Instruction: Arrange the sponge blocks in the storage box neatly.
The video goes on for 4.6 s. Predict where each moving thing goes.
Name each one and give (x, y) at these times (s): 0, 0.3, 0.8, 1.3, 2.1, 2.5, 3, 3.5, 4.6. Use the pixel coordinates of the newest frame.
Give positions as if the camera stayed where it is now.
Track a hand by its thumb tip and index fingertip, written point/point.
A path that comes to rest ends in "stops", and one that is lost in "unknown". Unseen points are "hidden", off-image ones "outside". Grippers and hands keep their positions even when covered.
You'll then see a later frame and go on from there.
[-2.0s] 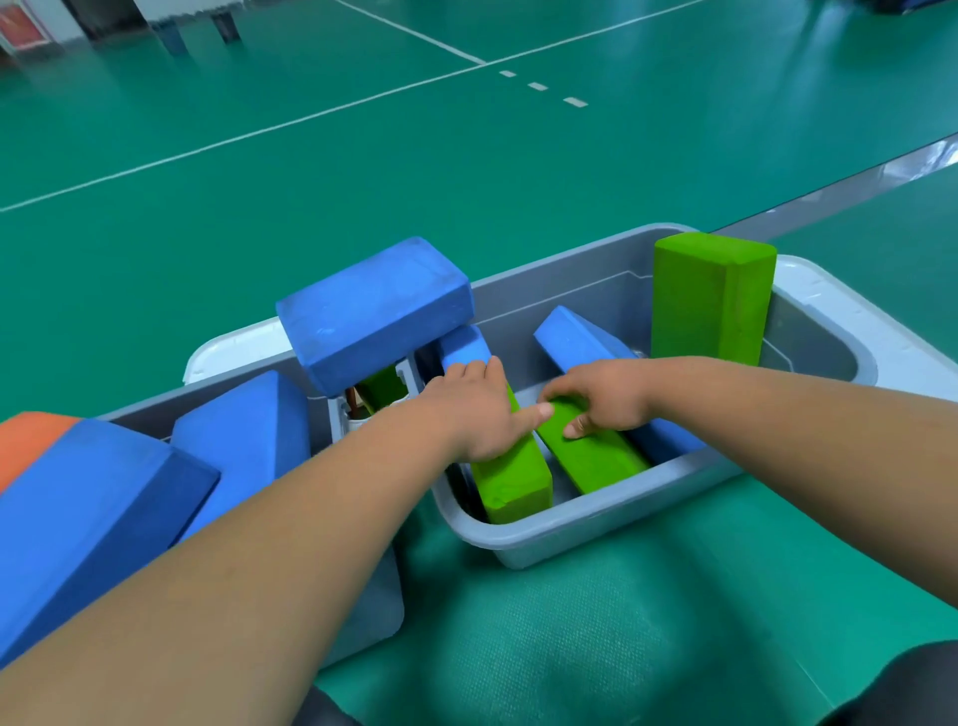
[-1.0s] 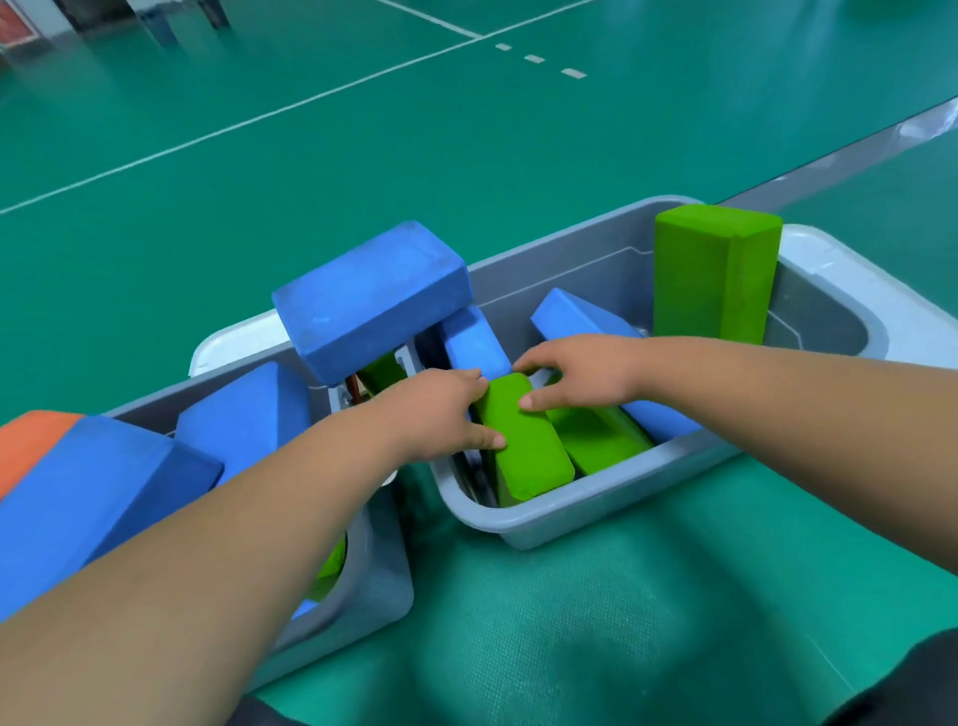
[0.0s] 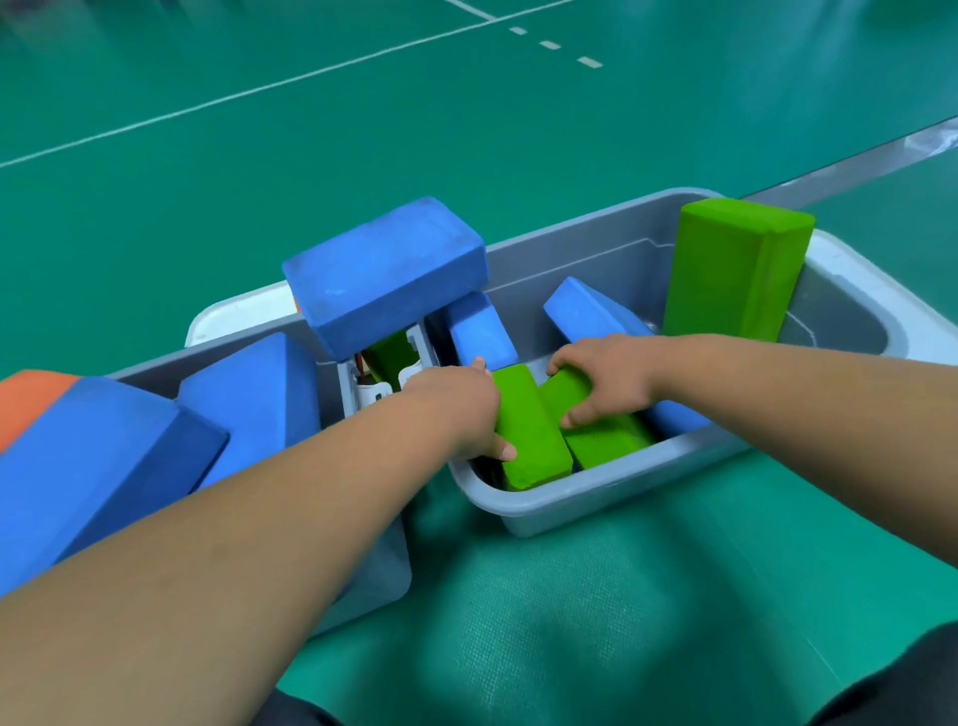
blue sponge block: (593, 314) (593, 314) (593, 314) (593, 314) (593, 314) (582, 319) (624, 287) (602, 270) (524, 303)
left hand: (508, 448)/(486, 362) (510, 448)/(482, 381) (515, 445)/(482, 387) (518, 452)/(484, 403) (548, 415)/(523, 370) (547, 439)/(533, 354) (547, 439)/(534, 356) (550, 438)/(534, 355) (544, 442)/(515, 346)
right hand: (562, 426)/(552, 372) (570, 432)/(567, 368) (591, 404)/(589, 348) (545, 389)/(550, 341) (624, 309)/(620, 327) (587, 355)/(620, 317) (611, 330)/(614, 293) (601, 276)/(610, 232) (527, 347)/(535, 309)

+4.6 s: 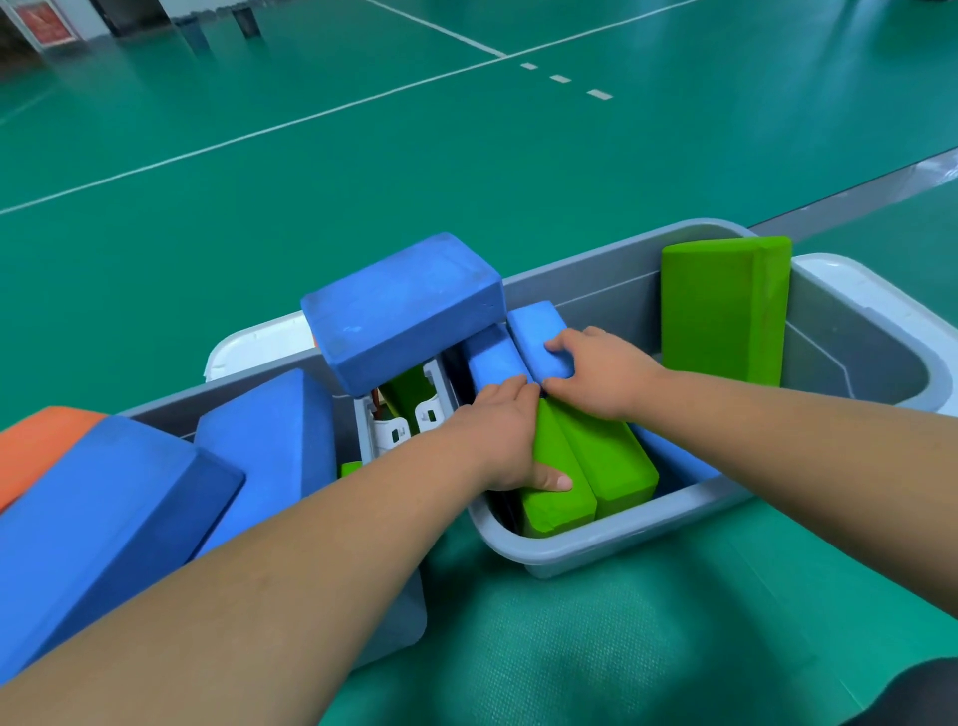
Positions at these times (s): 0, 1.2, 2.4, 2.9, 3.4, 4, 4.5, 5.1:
blue sponge block: (677, 457) (696, 435) (666, 430) (658, 424) stops
green sponge block: (726, 310) (726, 310) (726, 310) (726, 310) (721, 379) (684, 288) (620, 276) (589, 327)
left hand: (566, 484)/(533, 382) (562, 487)/(587, 402) (564, 488)/(584, 403) (566, 487)/(585, 401) (564, 489)/(581, 407) (565, 490)/(582, 406) (566, 485)/(575, 405) (565, 484)/(572, 405)
right hand: (545, 383)/(552, 343) (656, 402)/(613, 390) (619, 411)/(629, 347) (632, 372)/(644, 367) (715, 371)/(746, 329) (677, 283)/(704, 223) (617, 241)/(650, 188) (604, 329)/(606, 301)

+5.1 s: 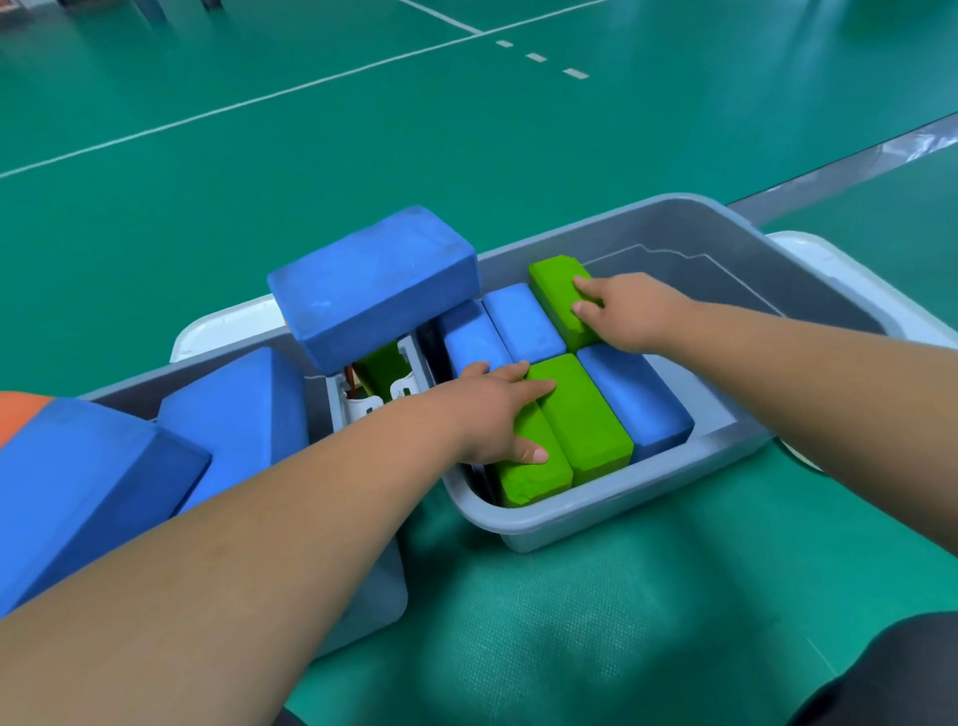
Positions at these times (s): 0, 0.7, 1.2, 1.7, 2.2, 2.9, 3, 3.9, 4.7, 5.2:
blue sponge block: (374, 286) (374, 286) (365, 276) (380, 275) (551, 219) (723, 268) (700, 291) (682, 373) (682, 363) (682, 363)
left hand: (542, 456)/(549, 379) (524, 437)/(539, 382) (415, 330)/(431, 307) (353, 340)/(346, 256) (519, 313)/(517, 221) (614, 390)/(569, 352) (614, 391)/(568, 351) (599, 392)/(566, 356) (347, 320)/(354, 323) (381, 354)/(359, 330)
right hand: (580, 301)/(582, 275) (580, 319)/(581, 318) (519, 272)/(517, 289) (507, 263)/(516, 280) (633, 135)/(661, 172) (779, 187)/(789, 178) (742, 220)/(756, 200) (672, 360)/(689, 363) (404, 315)/(415, 276) (382, 346)/(397, 313)

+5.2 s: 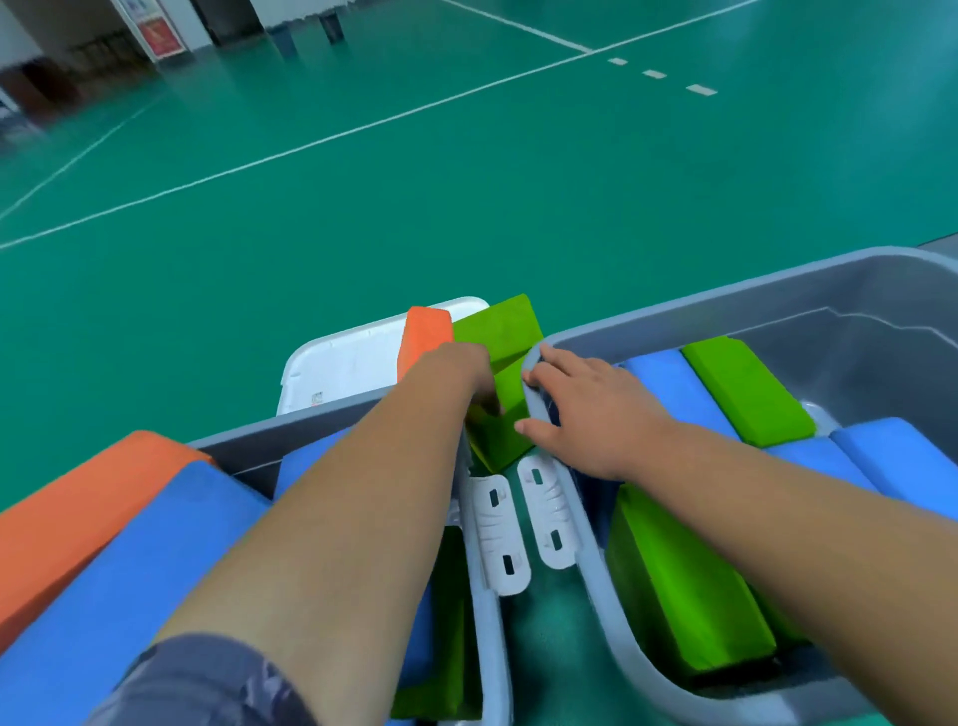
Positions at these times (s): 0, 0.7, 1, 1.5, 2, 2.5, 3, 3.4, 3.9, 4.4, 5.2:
green sponge block: (501, 415) (507, 407) (494, 351) (528, 233) (752, 296) (952, 237) (939, 303) (876, 322) (817, 349) (784, 358) (811, 363)
left hand: (501, 415)/(476, 384) (494, 417)/(483, 399) (514, 353)/(477, 350) (488, 233)/(449, 217) (611, 279)/(623, 287) (793, 469)/(750, 393) (806, 522)/(773, 414) (796, 520)/(770, 415) (769, 519)/(760, 420) (758, 512)/(753, 418) (482, 328)/(477, 344)
right hand: (518, 423)/(530, 380) (519, 417)/(524, 375) (518, 413)/(524, 370) (570, 330)/(625, 298) (918, 192)/(886, 240) outside outside (899, 294)/(943, 250) (862, 355)/(857, 304) (846, 388)/(832, 349) (577, 351)/(583, 302)

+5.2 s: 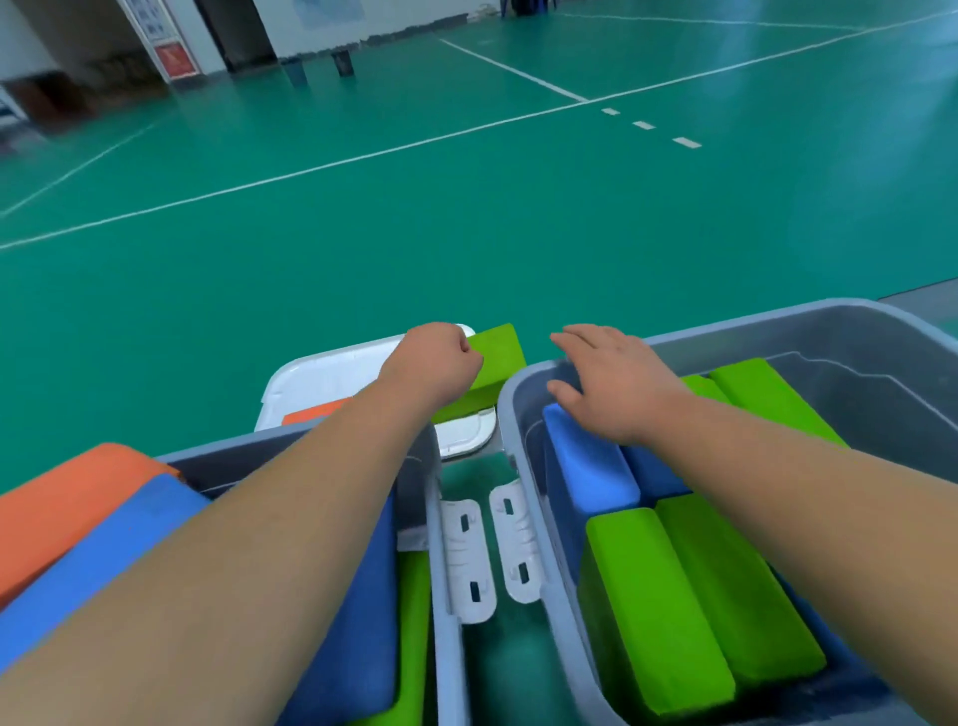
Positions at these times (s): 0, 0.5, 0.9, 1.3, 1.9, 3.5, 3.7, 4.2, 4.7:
orange sponge block: (317, 412) (317, 412) (317, 412) (317, 412) (317, 412) (330, 448) (329, 436) (365, 317) (530, 207)
left hand: (461, 356)/(456, 371) (511, 374)/(510, 331) (518, 370)/(507, 347) (438, 457)/(402, 406) (436, 458)/(394, 391) (345, 441)/(335, 391) (351, 427)/(336, 389) (352, 326)/(332, 279) (489, 225)/(480, 185)
right hand: (553, 384)/(561, 337) (529, 401)/(554, 363) (529, 403)/(553, 356) (483, 388)/(550, 354) (487, 408)/(522, 369) (345, 387)/(382, 430) (340, 390)/(384, 426) (386, 365)/(433, 318) (569, 247)/(599, 203)

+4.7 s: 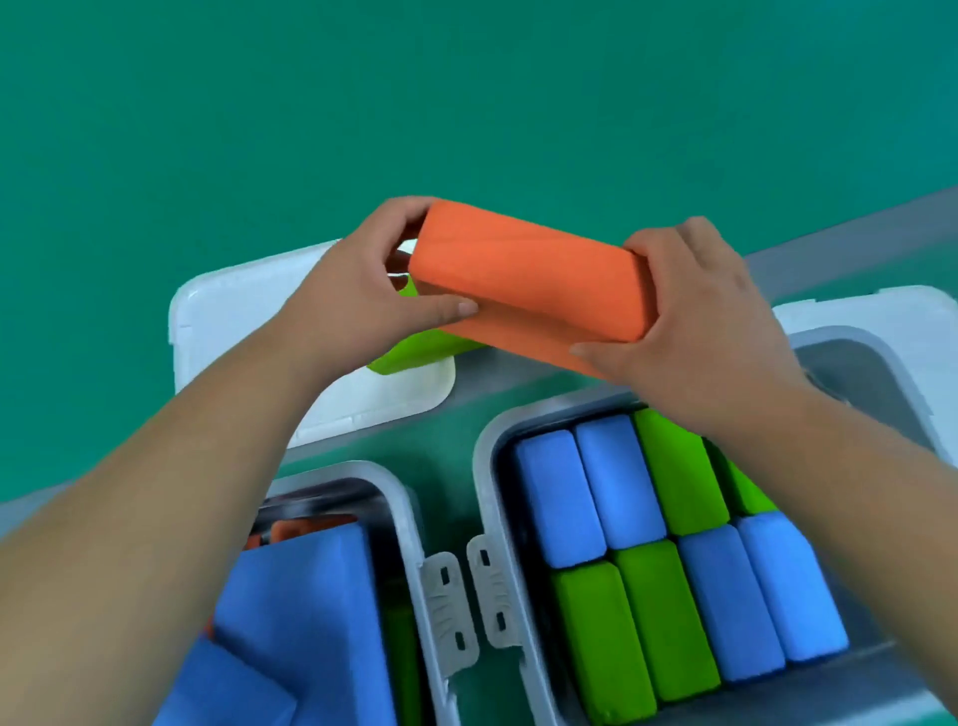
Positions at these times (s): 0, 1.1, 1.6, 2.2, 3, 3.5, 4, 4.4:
orange sponge block: (531, 287) outside (890, 443) (800, 428) (802, 468) hidden hidden hidden
green sponge block: (419, 344) (419, 344) (419, 344) (419, 344) (419, 344) (425, 312) (428, 305) (432, 298)
left hand: (472, 310)/(453, 214) (754, 588)/(758, 476) (758, 584)/(744, 481) (736, 582)/(737, 482) (428, 382)/(420, 361) (463, 377)/(442, 299) (439, 341)/(432, 291) (458, 349)/(440, 280)
right hand: (579, 355)/(626, 272) outside (859, 475)/(929, 438) (797, 460)/(838, 422) (530, 382)/(545, 393) (540, 377)/(547, 398) (541, 374)/(552, 403) (549, 376)/(555, 405)

